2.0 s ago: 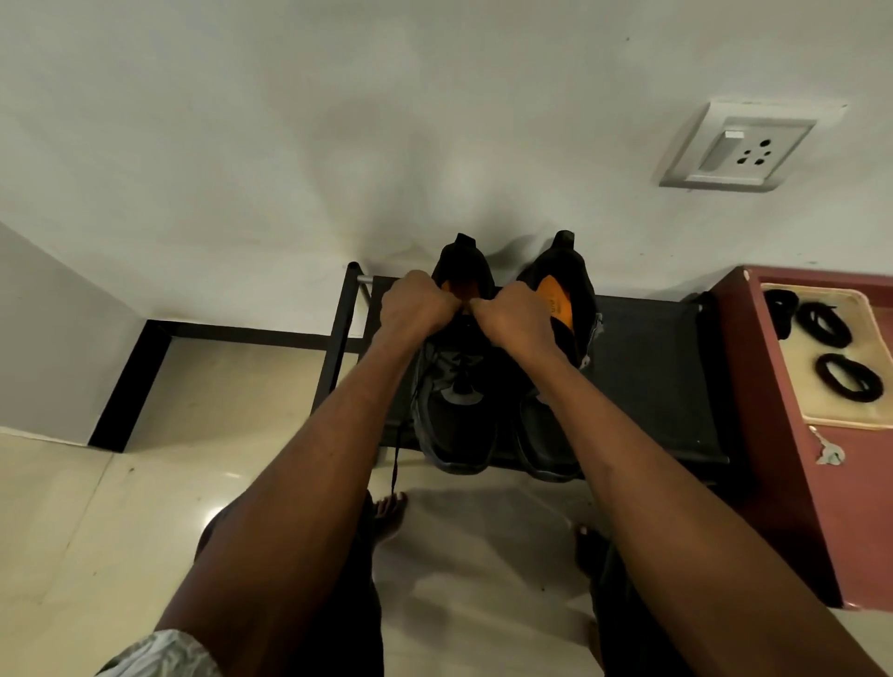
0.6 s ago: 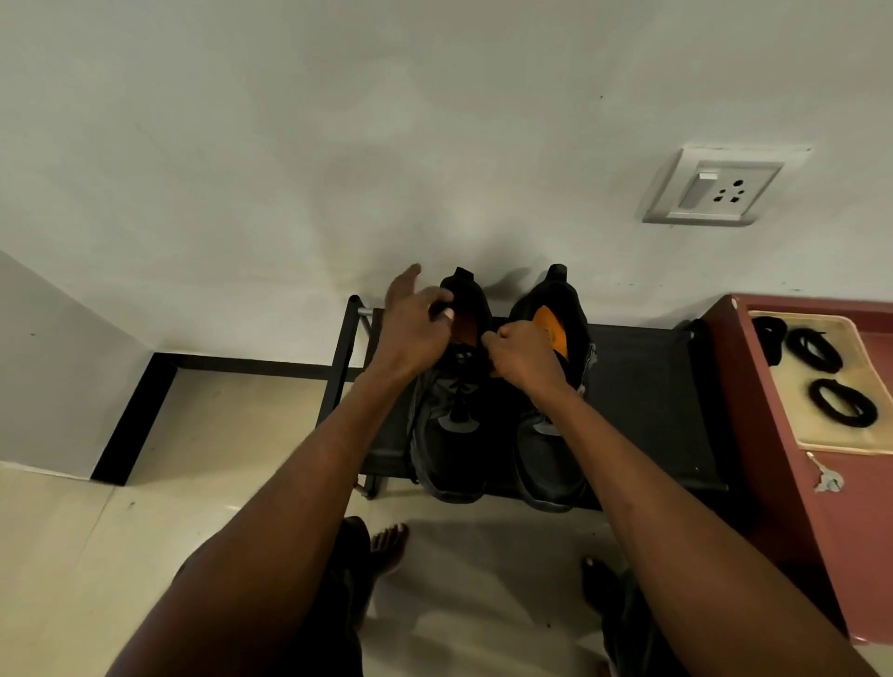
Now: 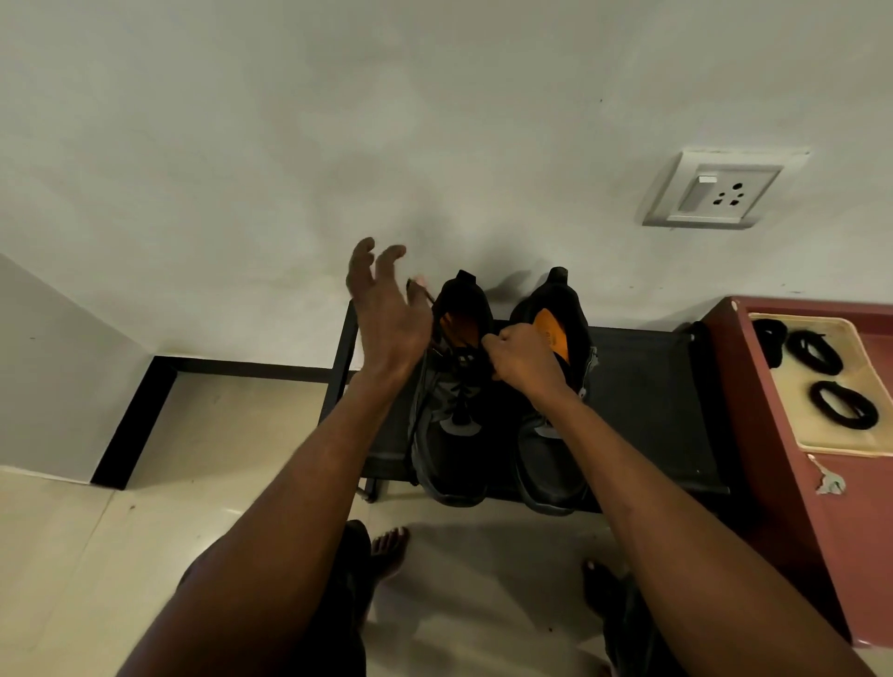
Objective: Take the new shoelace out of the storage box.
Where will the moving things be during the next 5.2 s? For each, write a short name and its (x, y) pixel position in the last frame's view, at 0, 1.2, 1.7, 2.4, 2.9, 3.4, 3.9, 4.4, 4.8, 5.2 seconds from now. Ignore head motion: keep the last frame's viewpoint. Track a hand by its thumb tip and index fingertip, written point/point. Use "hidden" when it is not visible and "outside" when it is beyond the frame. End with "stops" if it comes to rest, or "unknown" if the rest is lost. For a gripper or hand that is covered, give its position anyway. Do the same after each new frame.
black shoelace: (446, 335) (456, 369) (446, 367) (447, 368) (448, 367) (513, 316) (457, 364) (460, 369) (450, 370) (449, 370)
left hand: (418, 278)/(414, 256) (425, 334)/(417, 344) (445, 333)/(430, 351) (438, 331)/(427, 350) (436, 334)/(426, 350) (440, 334)/(430, 352) (453, 335)/(424, 354) (435, 342)/(423, 365) (442, 338)/(426, 353) (438, 338)/(424, 352)
right hand: (487, 340)/(498, 359) (483, 343)/(495, 362) (461, 361)/(449, 344) (462, 365)/(457, 347) (468, 349)/(459, 313) (550, 296)/(566, 264) (468, 331)/(493, 325) (497, 342)/(500, 334) (472, 363)/(467, 348) (466, 363)/(460, 335)

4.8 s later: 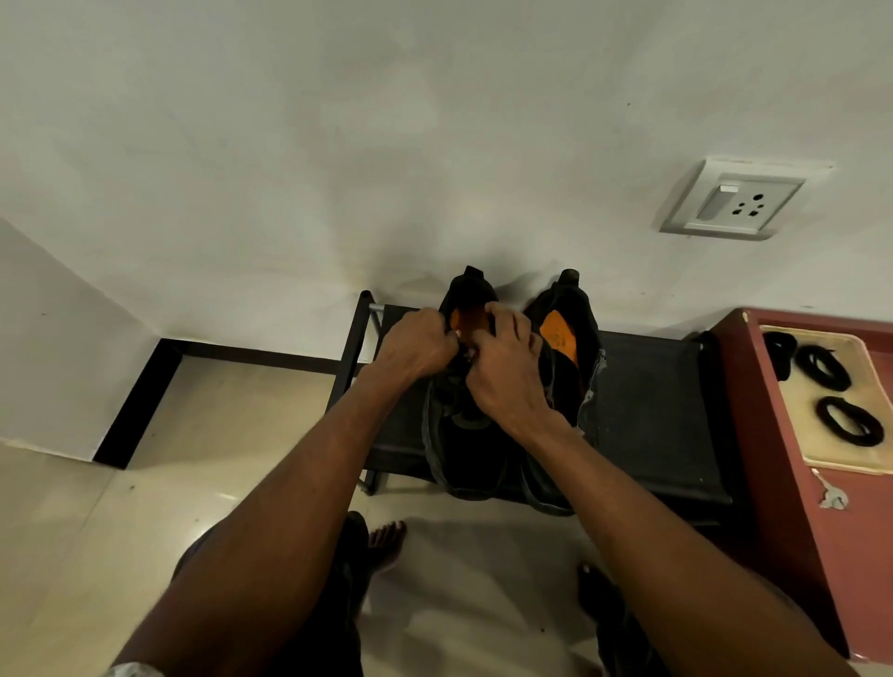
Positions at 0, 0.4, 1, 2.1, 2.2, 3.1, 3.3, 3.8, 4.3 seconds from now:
black shoelace: (460, 366) (459, 365) (464, 365) (552, 288) (522, 335) (486, 358) (485, 359) (462, 351) (476, 358)
left hand: (454, 333)/(438, 348) (450, 333)/(436, 346) (445, 336)/(433, 347) (454, 333)/(437, 346) (453, 332)/(438, 346) (482, 350)/(481, 335) (485, 361)/(479, 363) (440, 313)/(443, 301) (470, 343)/(475, 338)
right hand: (483, 360)/(478, 344) (477, 359)/(472, 331) (489, 348)/(482, 306) (580, 270)/(583, 261) (555, 279)/(592, 245) (495, 343)/(500, 312) (491, 340)/(493, 322) stops

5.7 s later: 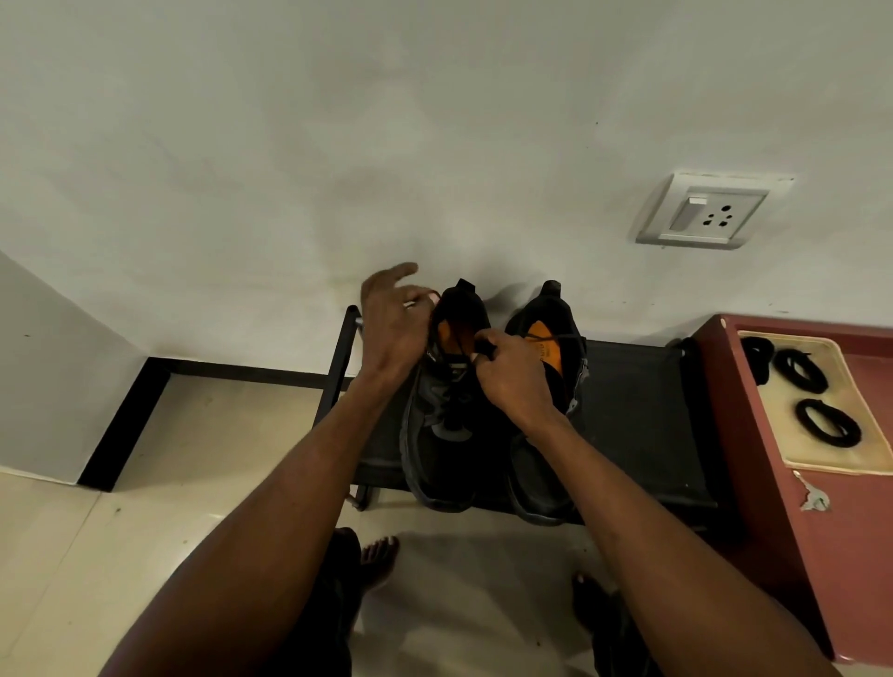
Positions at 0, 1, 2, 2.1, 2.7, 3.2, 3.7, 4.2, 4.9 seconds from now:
black shoelace: (441, 342) (453, 388) (440, 377) (442, 377) (437, 380) (440, 380) (455, 379) (491, 342) (478, 347)
left hand: (431, 293)/(435, 281) (425, 359)/(418, 364) (433, 349)/(424, 364) (430, 348)/(422, 362) (428, 345)/(421, 364) (432, 348)/(424, 366) stops
right hand: (474, 351)/(474, 330) (479, 360)/(478, 370) (448, 383)/(440, 370) (452, 382)/(445, 379) (444, 386)/(434, 367) (447, 380)/(440, 359) (475, 354)/(474, 319) (518, 318)/(516, 310) (495, 324)/(495, 305)

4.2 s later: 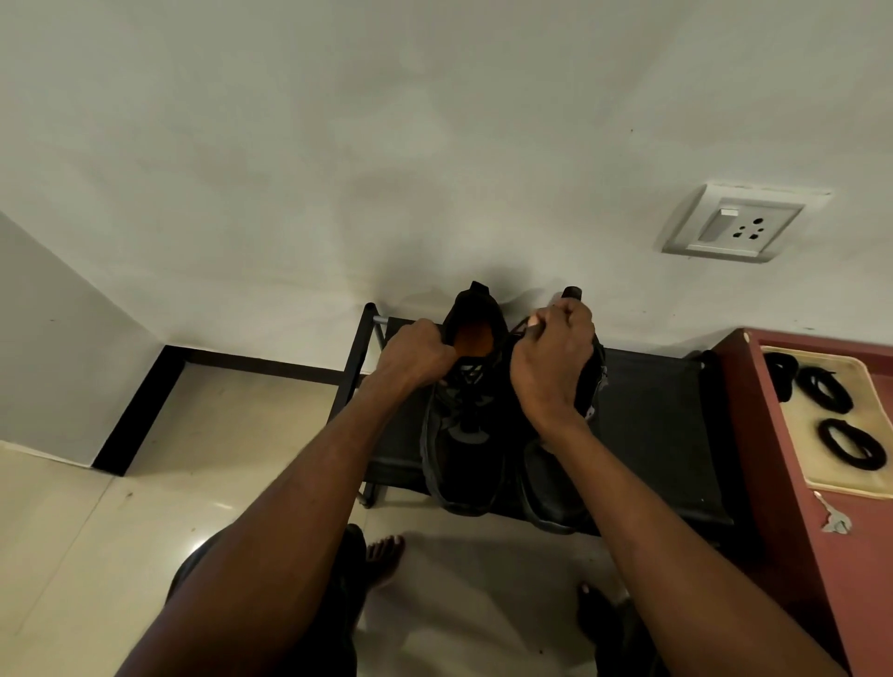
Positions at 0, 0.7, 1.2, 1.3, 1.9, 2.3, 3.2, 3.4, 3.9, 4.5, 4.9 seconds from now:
black shoelace: (511, 346) (498, 350) (516, 322) (518, 333) (478, 397) (492, 388) (479, 378) (449, 343) (481, 375) (484, 375) (387, 267)
left hand: (446, 354)/(434, 365) (450, 353)/(439, 366) (440, 351)/(437, 365) (445, 349)/(439, 365) (434, 356)/(424, 335) (490, 389)/(487, 385) (482, 354)/(487, 347) (424, 313)/(424, 303) (483, 351)/(480, 361) (481, 372)/(486, 360) (384, 267)/(372, 253)
right hand: (540, 323)/(538, 315) (517, 328)/(517, 309) (544, 315)/(545, 301) (546, 322)/(573, 280) (526, 374)/(520, 359) (507, 368)/(508, 337) (507, 368)/(512, 335) (505, 369)/(514, 334) (508, 372)/(503, 337) (509, 371)/(502, 339) (509, 371)/(500, 349)

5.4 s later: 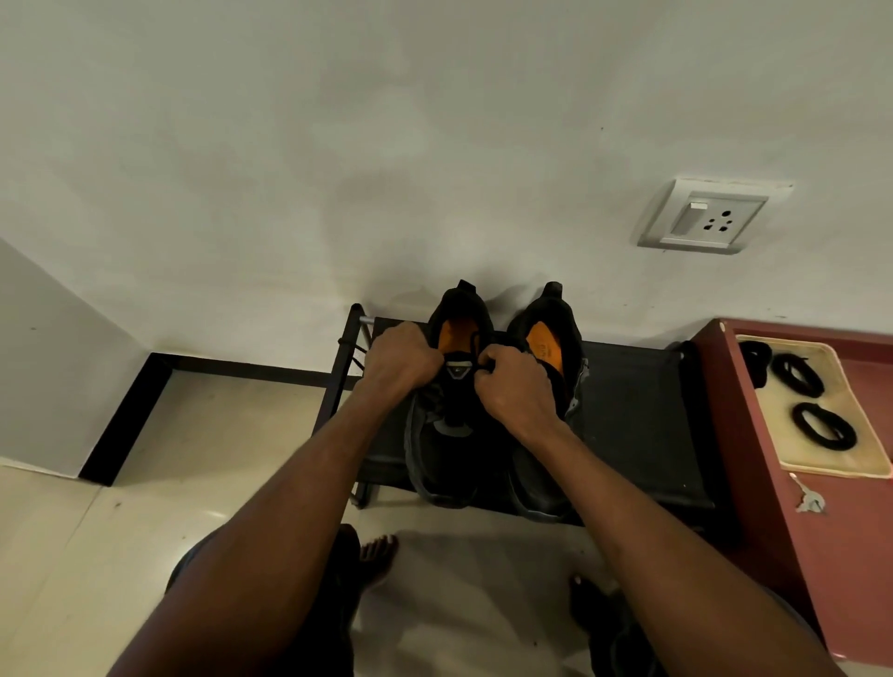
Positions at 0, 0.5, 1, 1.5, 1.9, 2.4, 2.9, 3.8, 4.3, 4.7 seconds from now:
black shoelace: (455, 391) (453, 386) (464, 384) (466, 379) (452, 384) (504, 339) (484, 351) (475, 384) (476, 379) (448, 390)
left hand: (430, 358)/(418, 364) (443, 352)/(434, 373) (433, 357)/(425, 370) (432, 355)/(422, 373) (434, 355)/(424, 375) (433, 356)/(424, 373) (432, 355)/(423, 373) (418, 362)/(412, 374) (468, 395)/(466, 392) (409, 381)/(417, 374)
right hand: (486, 370)/(481, 368) (469, 371)/(464, 359) (492, 384)/(492, 371) (493, 362)/(486, 353) (466, 384)/(455, 353) (531, 320)/(529, 306) (498, 333)/(489, 329) (503, 373)/(501, 322) (488, 368)/(480, 366) (498, 376)/(484, 367)

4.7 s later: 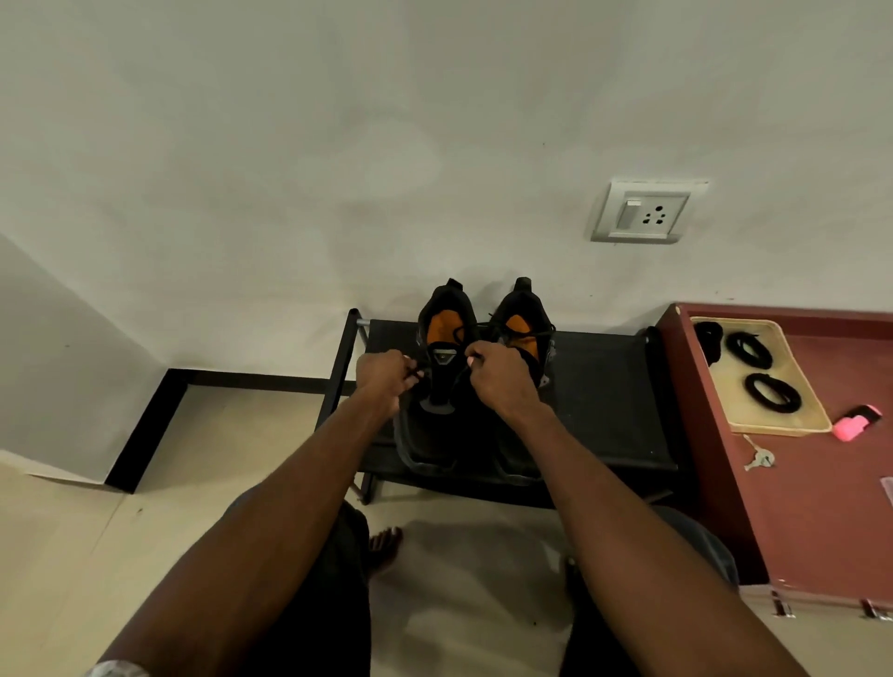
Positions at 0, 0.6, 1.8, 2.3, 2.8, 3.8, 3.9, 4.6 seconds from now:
black shoelace: (435, 374) (453, 359) (412, 317) (447, 368) (442, 375) (432, 366) (427, 373) (430, 350)
left hand: (401, 368)/(408, 362) (449, 366)/(450, 362) (376, 288)/(381, 288) (446, 340)/(414, 361) (404, 357)/(400, 364) (421, 355)/(427, 348) (407, 368)/(415, 358) (418, 318)/(428, 319)
right hand: (477, 359)/(466, 353) (472, 356)/(468, 361) (486, 352)/(476, 355) (471, 353)/(474, 358) (491, 359)/(489, 365) (491, 360)/(491, 366) (489, 361)/(487, 367) (489, 358)/(484, 362)

